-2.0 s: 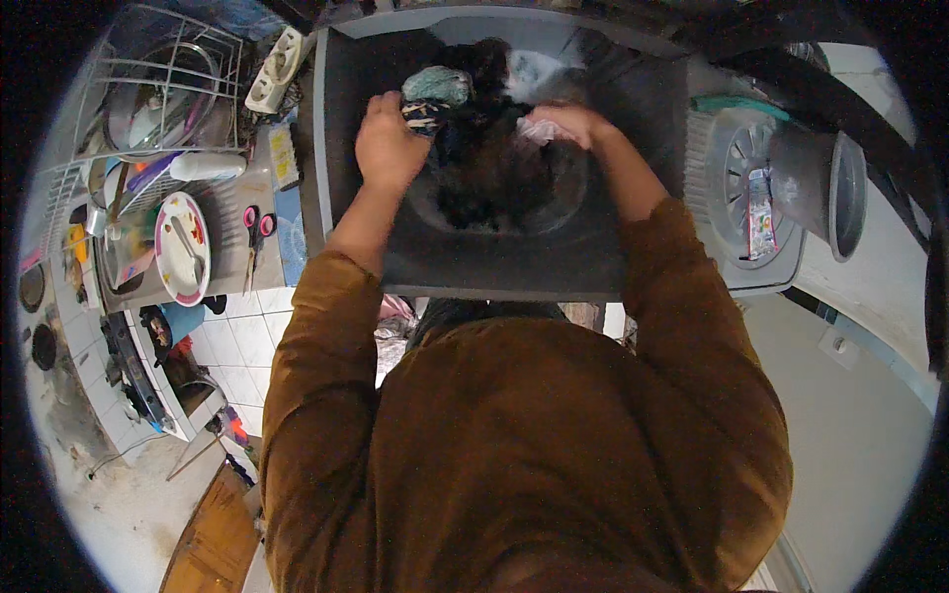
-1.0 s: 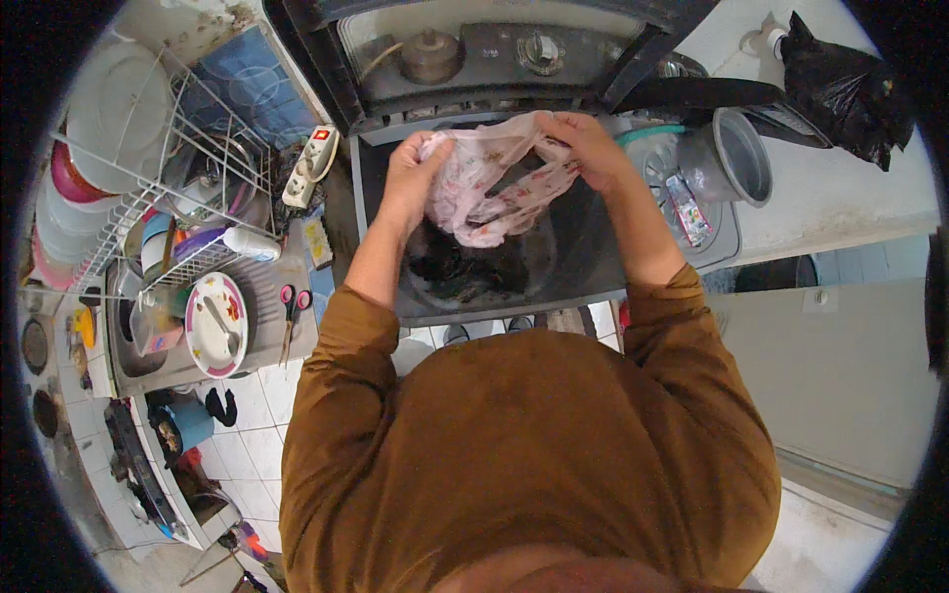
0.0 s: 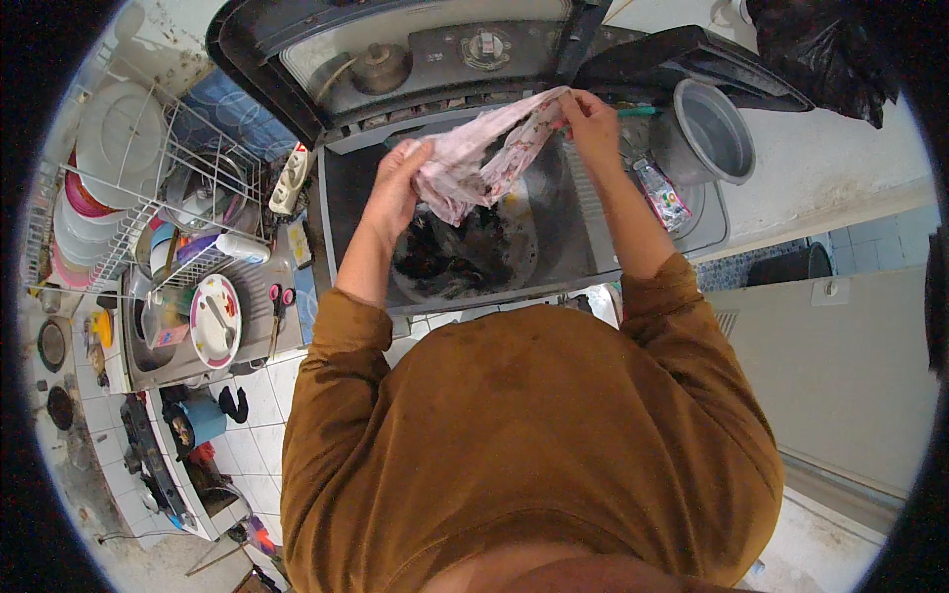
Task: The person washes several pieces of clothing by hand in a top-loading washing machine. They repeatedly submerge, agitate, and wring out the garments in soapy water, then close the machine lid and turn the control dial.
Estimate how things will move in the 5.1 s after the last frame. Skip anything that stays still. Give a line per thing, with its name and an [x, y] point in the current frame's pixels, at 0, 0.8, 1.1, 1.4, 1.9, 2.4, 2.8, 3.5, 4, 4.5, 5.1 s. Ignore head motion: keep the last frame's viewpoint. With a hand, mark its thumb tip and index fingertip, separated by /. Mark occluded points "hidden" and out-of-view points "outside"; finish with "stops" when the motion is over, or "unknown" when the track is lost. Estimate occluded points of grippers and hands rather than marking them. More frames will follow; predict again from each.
pink floral underwear: [477, 160] [489, 178] [485, 196] [484, 221] [475, 211] [465, 200] [489, 177] [492, 177] [498, 194] [492, 179] [495, 200]
left hand: [427, 142]/[436, 144] [465, 150]/[476, 164] [467, 126]/[479, 141] [478, 149]/[497, 153] [491, 189]/[506, 188] [473, 174]/[500, 186] [479, 176]/[490, 181] [481, 195]/[500, 197] [455, 179]/[463, 184] [468, 199]/[485, 194] [475, 201]/[488, 201]
right hand: [560, 96]/[551, 100] [540, 100]/[501, 107] [496, 114]/[489, 125] [465, 129]/[477, 145] [480, 189]/[496, 195] [491, 166]/[492, 181] [512, 159]/[504, 169] [448, 209]/[462, 208] [495, 164]/[490, 175] [438, 214]/[455, 217] [456, 199]/[464, 199]

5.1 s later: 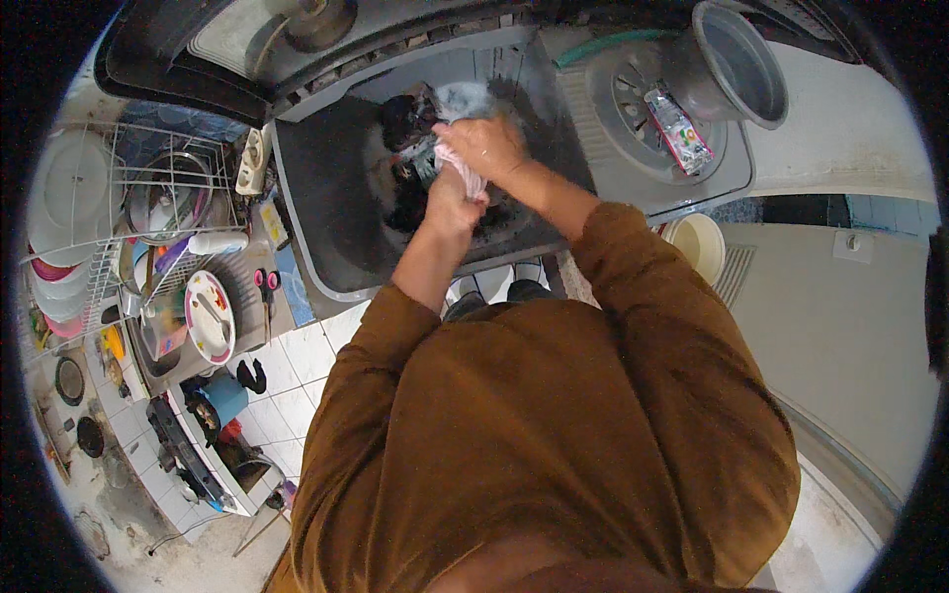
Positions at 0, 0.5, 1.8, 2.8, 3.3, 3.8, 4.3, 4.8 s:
pink floral underwear: [461, 169] [462, 163] [462, 174] [463, 150] [483, 114] stops
green patterned garment: hidden hidden [402, 188] [402, 188] [402, 188] [406, 158] [348, 176] [301, 277]
left hand: [456, 148]/[472, 146] [440, 164]/[461, 160] [465, 158]/[483, 158] [364, 192]/[351, 182] [349, 239]/[341, 227] [358, 249]/[352, 242] [361, 234]/[355, 232] [368, 228]/[363, 223]
right hand: [433, 149]/[443, 146] [419, 191]/[430, 195] [449, 156]/[469, 165] [445, 90]/[467, 99] [496, 137]/[492, 127] [433, 193]/[449, 185] [458, 186]/[463, 174] [474, 188]/[473, 172]

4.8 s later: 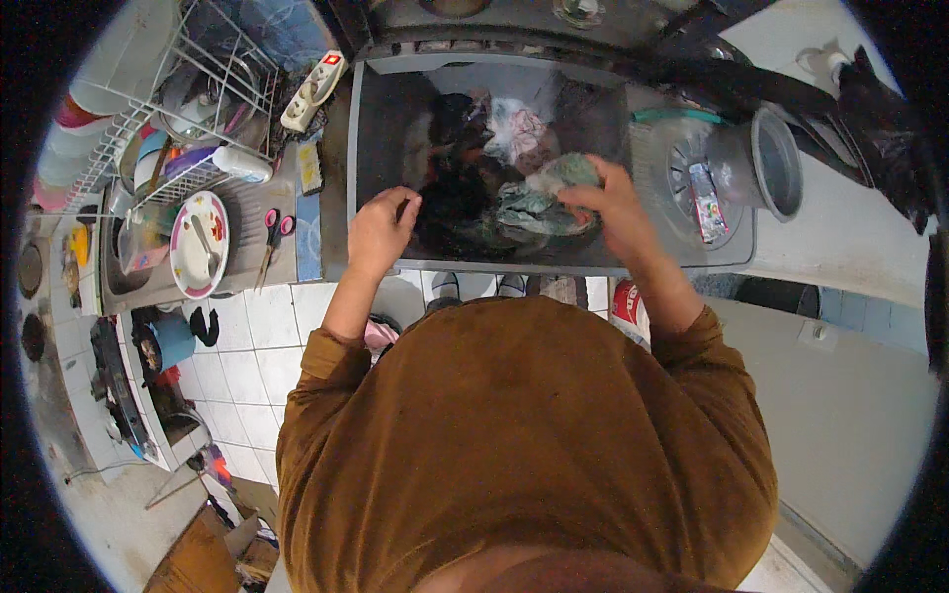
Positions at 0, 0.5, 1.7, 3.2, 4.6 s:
green patterned garment: [543, 199] [661, 169] [600, 139] [539, 222] [465, 124]
left hand: [420, 202]/[415, 195] [540, 187]/[549, 139] [450, 70]/[473, 86] [488, 251]/[492, 234] [394, 103]/[407, 98]
right hand: [558, 196]/[556, 183] [706, 125]/[676, 86] [636, 77]/[616, 73] [506, 190]/[498, 199] [564, 150]/[560, 152]

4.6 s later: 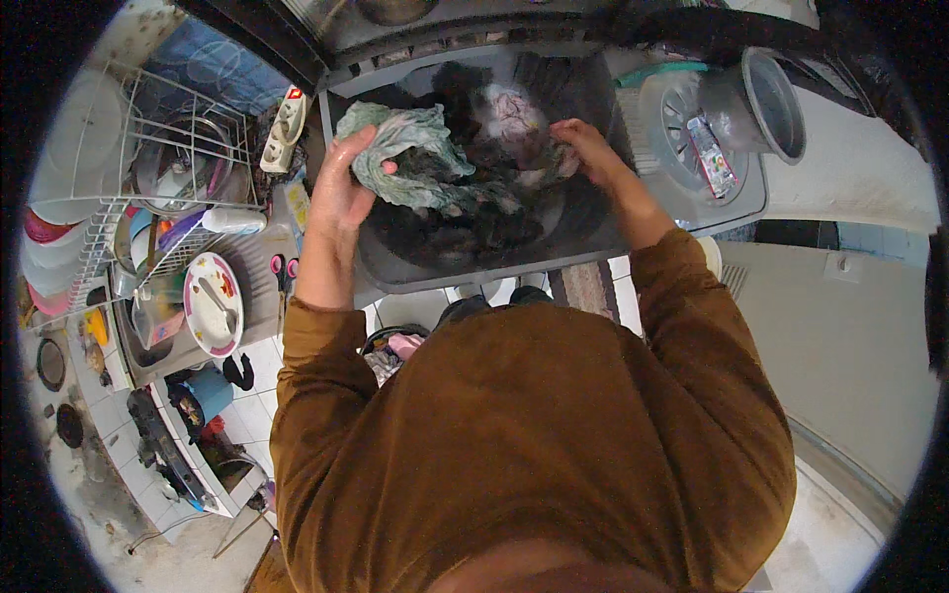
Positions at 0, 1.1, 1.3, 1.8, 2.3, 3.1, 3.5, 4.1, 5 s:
green patterned garment: [430, 170] [471, 157] [481, 152] [470, 138] [471, 175] [521, 134] [490, 153] [483, 148] [593, 122]
left hand: [363, 130]/[377, 119] [275, 99]/[295, 85] [277, 89]/[300, 78] [255, 58]/[295, 42] [345, 56]/[365, 47] [439, 114]/[487, 127] [435, 88]/[455, 68] [428, 56]/[453, 33] [500, 210]/[492, 204]
right hand: [553, 130]/[550, 133] [642, 61]/[617, 71] [679, 29]/[648, 35] outside [583, 80]/[565, 84] [564, 128]/[535, 92] [536, 154]/[526, 133] [560, 119]/[560, 100] [638, 21]/outside

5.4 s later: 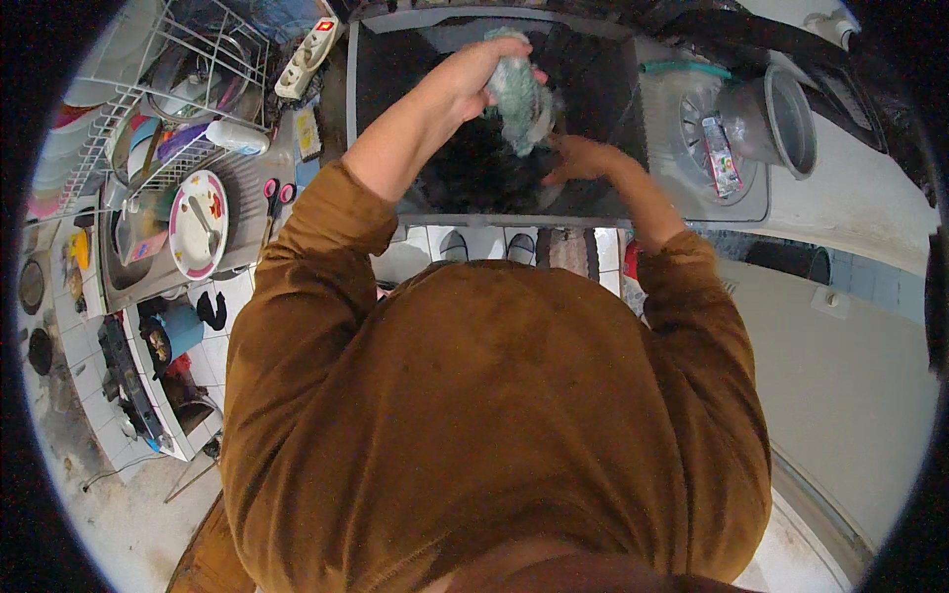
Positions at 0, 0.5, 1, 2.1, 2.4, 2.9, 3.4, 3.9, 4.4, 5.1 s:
green patterned garment: [517, 101] [512, 113] [472, 79] [640, 143] [649, 132] [650, 141] [643, 141] [605, 149] [609, 145] [607, 162]
left hand: [526, 50]/[533, 54] [459, 96]/[463, 104] [464, 31]/[502, 30] [622, 201]/[621, 170] [606, 205]/[603, 185] [623, 197]/[622, 158] [645, 196]/[620, 143] [656, 190]/[621, 145] [658, 195]/[637, 135] [667, 188]/[641, 130]
right hand: [540, 175]/[542, 132] [574, 103]/[571, 82] [499, 188]/[477, 150] [682, 132]/[700, 119] [582, 157]/[592, 142] [686, 124]/[684, 124] [653, 90]/[671, 75] [641, 110]/[656, 103] [651, 91]/[661, 90] [652, 151]/[663, 142]

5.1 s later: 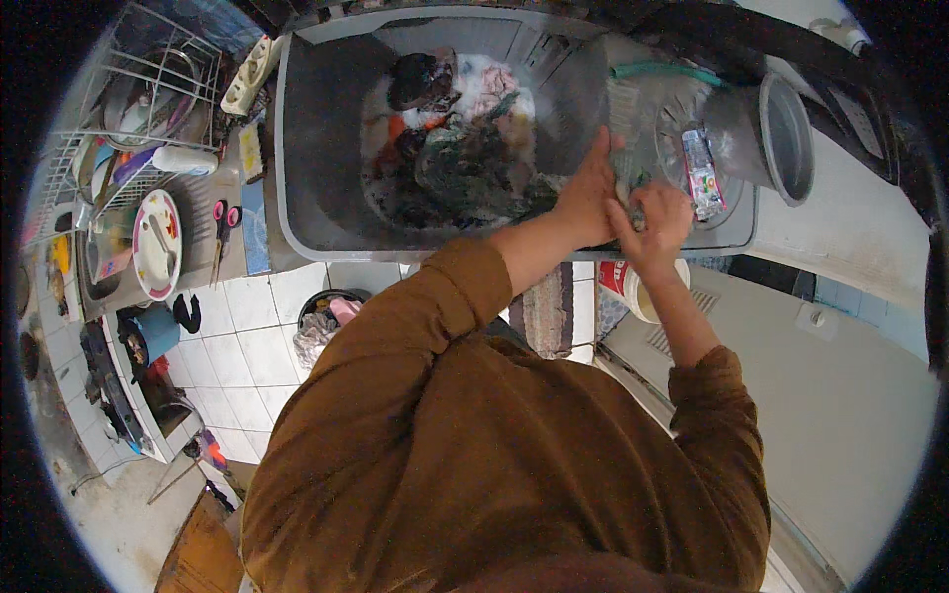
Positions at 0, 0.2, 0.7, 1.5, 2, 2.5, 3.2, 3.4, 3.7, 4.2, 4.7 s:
green patterned garment: [571, 181] [562, 185] [572, 169] [558, 177] [551, 180] [544, 178] [533, 175] [537, 180] [547, 175] [557, 173] [556, 173]
right hand: [623, 170]/[638, 160] [626, 105]/[642, 106] [628, 111]/[640, 111] [632, 106]/[643, 114] [631, 109]/[648, 113] [635, 110]/[644, 113] [631, 158]/[650, 163] [634, 104]/[652, 113] [634, 119]/[655, 129] [636, 111]/[647, 124] [628, 102]/[642, 111]

